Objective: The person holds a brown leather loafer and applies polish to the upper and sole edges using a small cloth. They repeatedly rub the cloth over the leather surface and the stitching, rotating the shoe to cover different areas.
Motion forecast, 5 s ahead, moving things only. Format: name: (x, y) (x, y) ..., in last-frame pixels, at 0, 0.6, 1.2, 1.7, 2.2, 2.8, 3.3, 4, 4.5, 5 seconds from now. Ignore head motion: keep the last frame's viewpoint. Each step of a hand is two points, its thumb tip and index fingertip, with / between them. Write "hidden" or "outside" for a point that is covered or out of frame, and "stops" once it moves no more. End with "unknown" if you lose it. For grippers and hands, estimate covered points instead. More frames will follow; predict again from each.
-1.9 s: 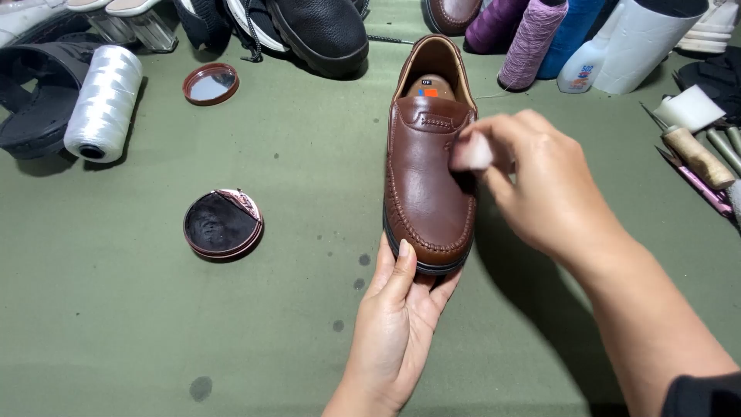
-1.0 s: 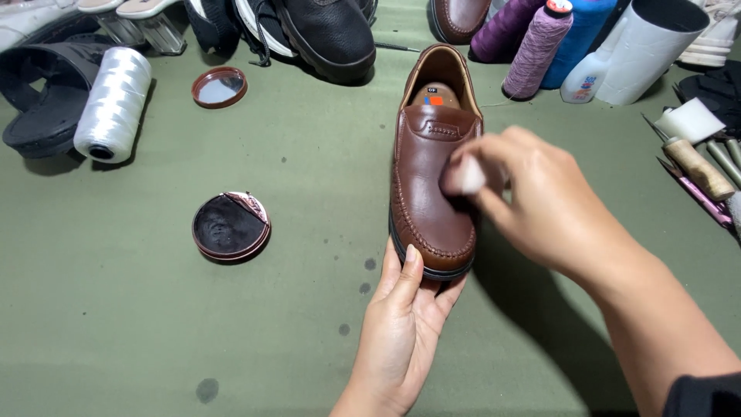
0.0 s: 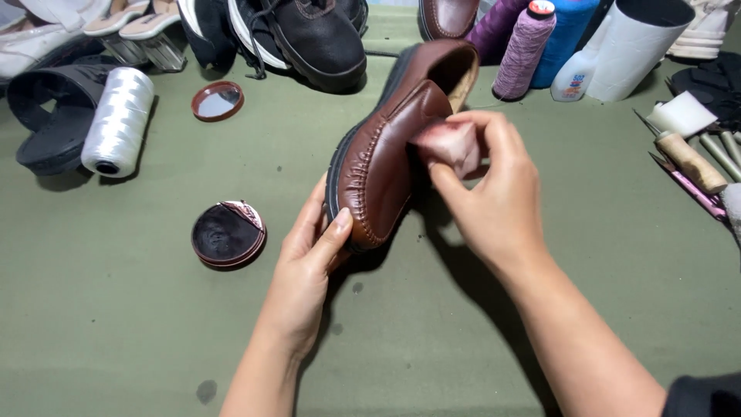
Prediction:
brown leather loafer: (397, 144) (393, 139) (427, 146) (436, 151) (427, 147) (427, 144) (427, 144) (427, 149) (394, 132) (409, 153)
polish-stained white cloth: (448, 146) (390, 216) (416, 218) (470, 161) (446, 143) (432, 149) (430, 153) (380, 267) (458, 234) (468, 183)
left hand: (348, 212)/(341, 165) (335, 224)/(326, 179) (359, 231)/(350, 181) (362, 235)/(365, 189) (362, 236)/(367, 191) (362, 236)/(366, 191) (361, 235)/(369, 189) (340, 213)/(351, 178) (306, 187)/(342, 178) (361, 236)/(377, 223)
right hand: (440, 165)/(448, 128) (389, 236)/(376, 204) (407, 232)/(403, 203) (461, 184)/(461, 144) (440, 167)/(446, 128) (425, 167)/(427, 138) (424, 172)/(422, 142) (369, 263)/(377, 249) (452, 260)/(451, 214) (453, 192)/(454, 177)

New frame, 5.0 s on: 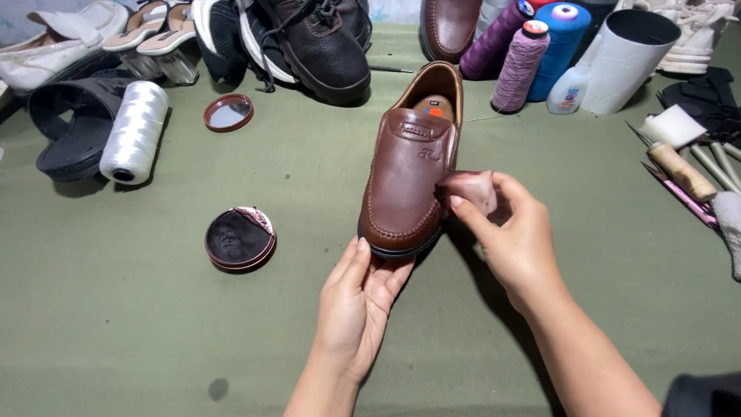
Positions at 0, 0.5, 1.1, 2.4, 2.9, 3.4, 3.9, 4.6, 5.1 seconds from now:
polish-stained white cloth: (468, 191) (410, 252) (451, 215) (413, 242) (435, 233) (448, 222) stops
right hand: (453, 199)/(455, 186) (396, 262)/(408, 242) (446, 229)/(453, 207) (399, 256)/(416, 227) (430, 248)/(433, 219) (445, 237)/(447, 207) (443, 235)/(449, 208) stops

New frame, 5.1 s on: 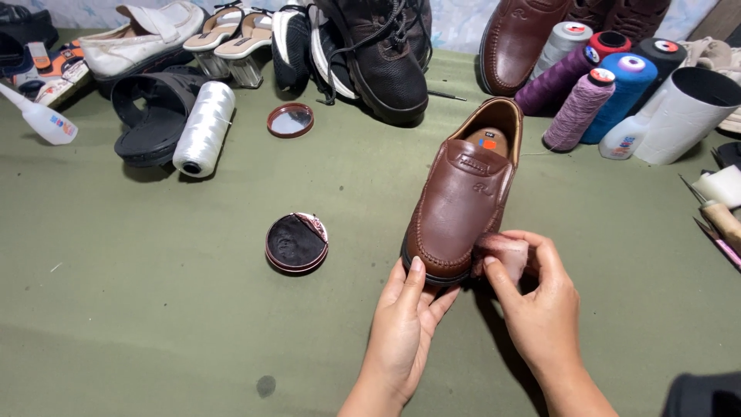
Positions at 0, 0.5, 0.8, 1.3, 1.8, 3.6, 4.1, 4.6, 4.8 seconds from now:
polish-stained white cloth: (501, 255) (502, 255) (503, 256) (501, 256) (501, 255) (511, 228) (509, 228) stops
right hand: (490, 260)/(498, 241) (491, 262)/(504, 245) (492, 264)/(503, 244) (489, 263)/(504, 243) (490, 262)/(504, 242) (504, 237)/(517, 211) (498, 239)/(514, 214) (501, 234)/(516, 209) (502, 233)/(517, 208)

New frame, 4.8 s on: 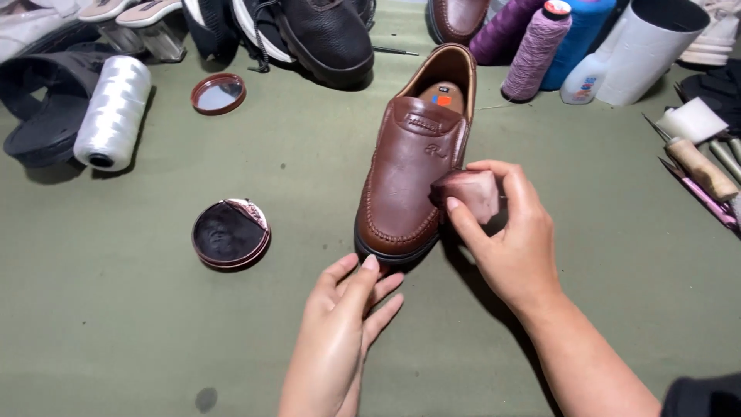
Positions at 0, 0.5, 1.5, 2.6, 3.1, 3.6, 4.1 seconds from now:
brown leather loafer: (417, 158) (419, 156) (446, 162) (432, 156) (435, 159) (439, 169) (439, 166)
polish-stained white cloth: (467, 193) (468, 196) (490, 189) (447, 205) (406, 227) (483, 193) (424, 233)
left hand: (377, 249)/(392, 230) (376, 227)/(389, 207) (344, 204)/(384, 195) (321, 209)/(364, 199) (324, 209)/(371, 194) (331, 212)/(376, 198) (329, 212)/(375, 197)
right hand: (464, 203)/(478, 175) (454, 206)/(470, 174) (470, 195)/(488, 167) (421, 217)/(449, 188) (404, 249)/(411, 208) (467, 203)/(498, 179) (406, 247)/(424, 226)

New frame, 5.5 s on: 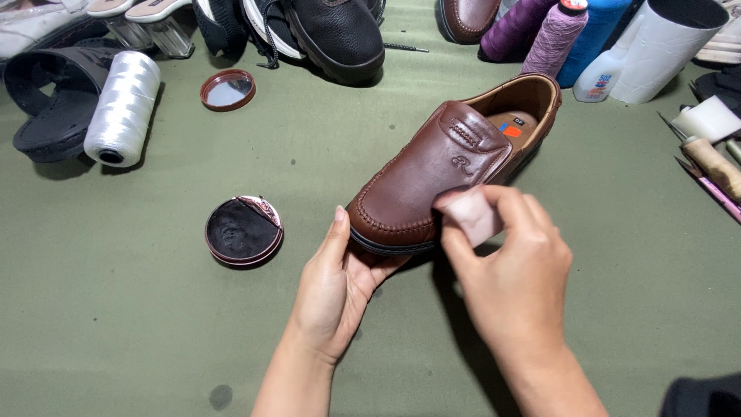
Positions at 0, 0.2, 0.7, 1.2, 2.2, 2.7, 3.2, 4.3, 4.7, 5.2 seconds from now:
brown leather loafer: (450, 164) (450, 164) (459, 164) (480, 164) (495, 170) (491, 180) (495, 180) (487, 163) (474, 164) (457, 166)
polish-stained white cloth: (469, 214) (442, 227) (415, 240) (416, 238) (470, 195) (540, 161) (507, 171) (410, 266) (438, 268) (548, 186)
left hand: (342, 210)/(385, 195) (341, 209)/(386, 193) (346, 210)/(378, 193) (364, 212)/(397, 186) (384, 227)/(404, 187) (391, 233)/(410, 188) (396, 240)/(412, 191) (360, 213)/(390, 189) (348, 206)/(385, 190) (345, 209)/(382, 191)
right hand: (450, 227)/(456, 203) (425, 239)/(437, 217) (398, 250)/(412, 229) (414, 253)/(421, 223) (456, 203)/(473, 180) (514, 161)/(551, 143) (485, 182)/(508, 152) (407, 266)/(390, 246) (429, 258)/(422, 249) (529, 203)/(557, 172)

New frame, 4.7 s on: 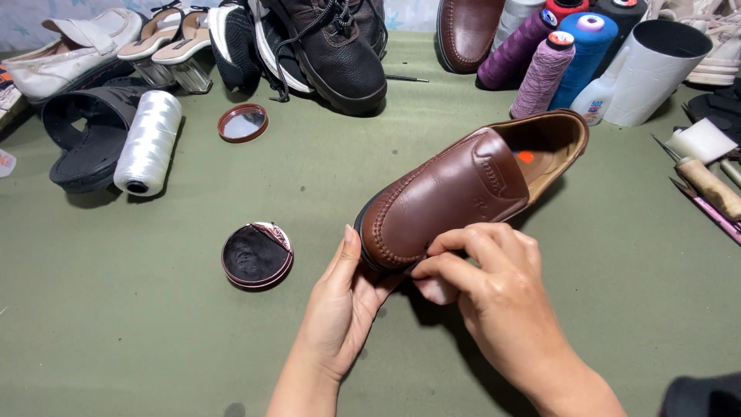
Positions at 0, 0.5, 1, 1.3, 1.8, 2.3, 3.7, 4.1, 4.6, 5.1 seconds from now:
brown leather loafer: (468, 189) (453, 191) (453, 192) (454, 187) (469, 186) (468, 195) (482, 192) (482, 192) (474, 192) (475, 197)
polish-stained white cloth: (435, 287) (538, 208) (477, 240) (438, 257) (442, 232) (511, 207) (460, 200) (432, 242) (434, 270) (531, 177)
left hand: (350, 230)/(386, 213) (348, 232)/(383, 214) (351, 234)/(385, 219) (352, 234)/(383, 222) (364, 238)/(396, 219) (364, 237)/(395, 219) (385, 253)/(398, 222) (380, 250)/(402, 221) (368, 243)/(395, 220) (374, 245)/(398, 226)
right hand: (427, 278)/(420, 269) (521, 224)/(546, 195) (460, 255)/(479, 229) (412, 262)/(440, 257) (433, 232)/(433, 220) (500, 225)/(513, 188) (454, 219)/(459, 194) (448, 262)/(418, 224) (437, 276)/(418, 259) (535, 194)/(546, 151)

